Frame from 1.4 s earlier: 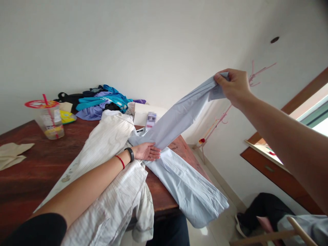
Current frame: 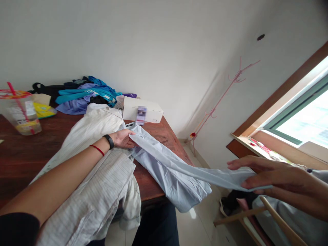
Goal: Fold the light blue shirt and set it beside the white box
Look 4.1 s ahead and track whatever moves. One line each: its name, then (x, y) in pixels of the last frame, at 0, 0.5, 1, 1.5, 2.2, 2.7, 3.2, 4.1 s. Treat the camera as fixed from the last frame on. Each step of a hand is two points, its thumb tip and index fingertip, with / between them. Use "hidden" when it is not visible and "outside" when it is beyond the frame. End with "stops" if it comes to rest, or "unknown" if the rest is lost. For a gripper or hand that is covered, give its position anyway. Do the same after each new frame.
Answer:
light blue shirt: (167, 166) (167, 167) (165, 167) (165, 170) (170, 172) (167, 169) stops
right hand: (255, 189)/(249, 183) (208, 231)/(200, 229) (196, 233)/(191, 219) (195, 207)/(192, 198) (205, 201)/(201, 196) (193, 198)/(189, 195) (193, 201)/(189, 193) (197, 202)/(188, 196)

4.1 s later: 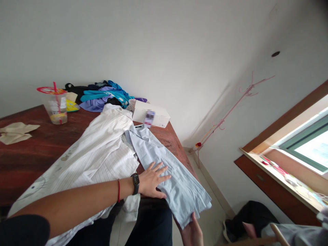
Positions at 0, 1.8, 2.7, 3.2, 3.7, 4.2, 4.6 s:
light blue shirt: (168, 172) (166, 182) (157, 171) (160, 170) (156, 174) (155, 172) (156, 167)
right hand: (195, 211)/(187, 203) (194, 232)/(209, 210) (173, 169)/(171, 172) (177, 159)/(174, 162) (177, 170)/(175, 159) (177, 194)/(173, 169) (180, 188)/(173, 168)

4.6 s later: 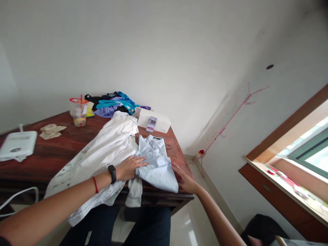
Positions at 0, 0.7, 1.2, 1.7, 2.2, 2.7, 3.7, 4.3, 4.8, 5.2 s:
light blue shirt: (156, 165) (159, 160) (157, 162) (157, 163) (162, 158) (160, 159) (157, 164) stops
right hand: (177, 185)/(171, 167) (170, 170)/(167, 167) (172, 163)/(170, 167) (172, 164)/(175, 163) (174, 156)/(176, 151) (172, 154)/(170, 151) (167, 161)/(167, 155) (158, 160)/(159, 154) (148, 172)/(151, 160) (148, 183)/(149, 167)

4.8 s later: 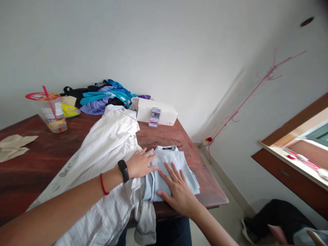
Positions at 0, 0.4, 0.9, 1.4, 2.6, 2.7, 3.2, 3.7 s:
light blue shirt: (169, 174) (168, 174) (176, 155) (176, 137) stops
white striped shirt: (105, 164) (105, 164) (105, 164) (105, 164) (105, 164) (105, 164) (105, 164) (116, 155)
left hand: (159, 168)/(158, 155) (155, 163)/(154, 151) (156, 159)/(154, 148) (156, 166)/(154, 156) (154, 165)/(154, 154) (154, 165)/(154, 155) (153, 166)/(153, 155) (138, 138)/(139, 133)
right hand: (160, 189)/(160, 168) (161, 202)/(160, 179) (171, 170)/(171, 158) (173, 141)/(172, 138) (159, 144)/(157, 149) (159, 144)/(157, 150) (156, 145)/(156, 149) (156, 145)/(155, 149)

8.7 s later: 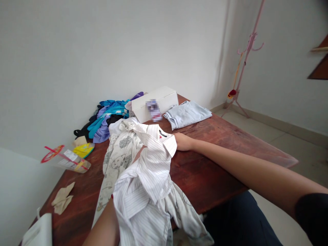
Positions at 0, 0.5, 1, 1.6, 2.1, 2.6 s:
white striped shirt: (146, 179) (146, 180) (145, 176) (152, 181) (144, 178) (139, 175)
right hand: (167, 145)/(161, 143) (166, 146)/(160, 142) (165, 150)/(157, 141) (167, 137)/(159, 136) (165, 134)/(161, 135) (166, 129)/(164, 128)

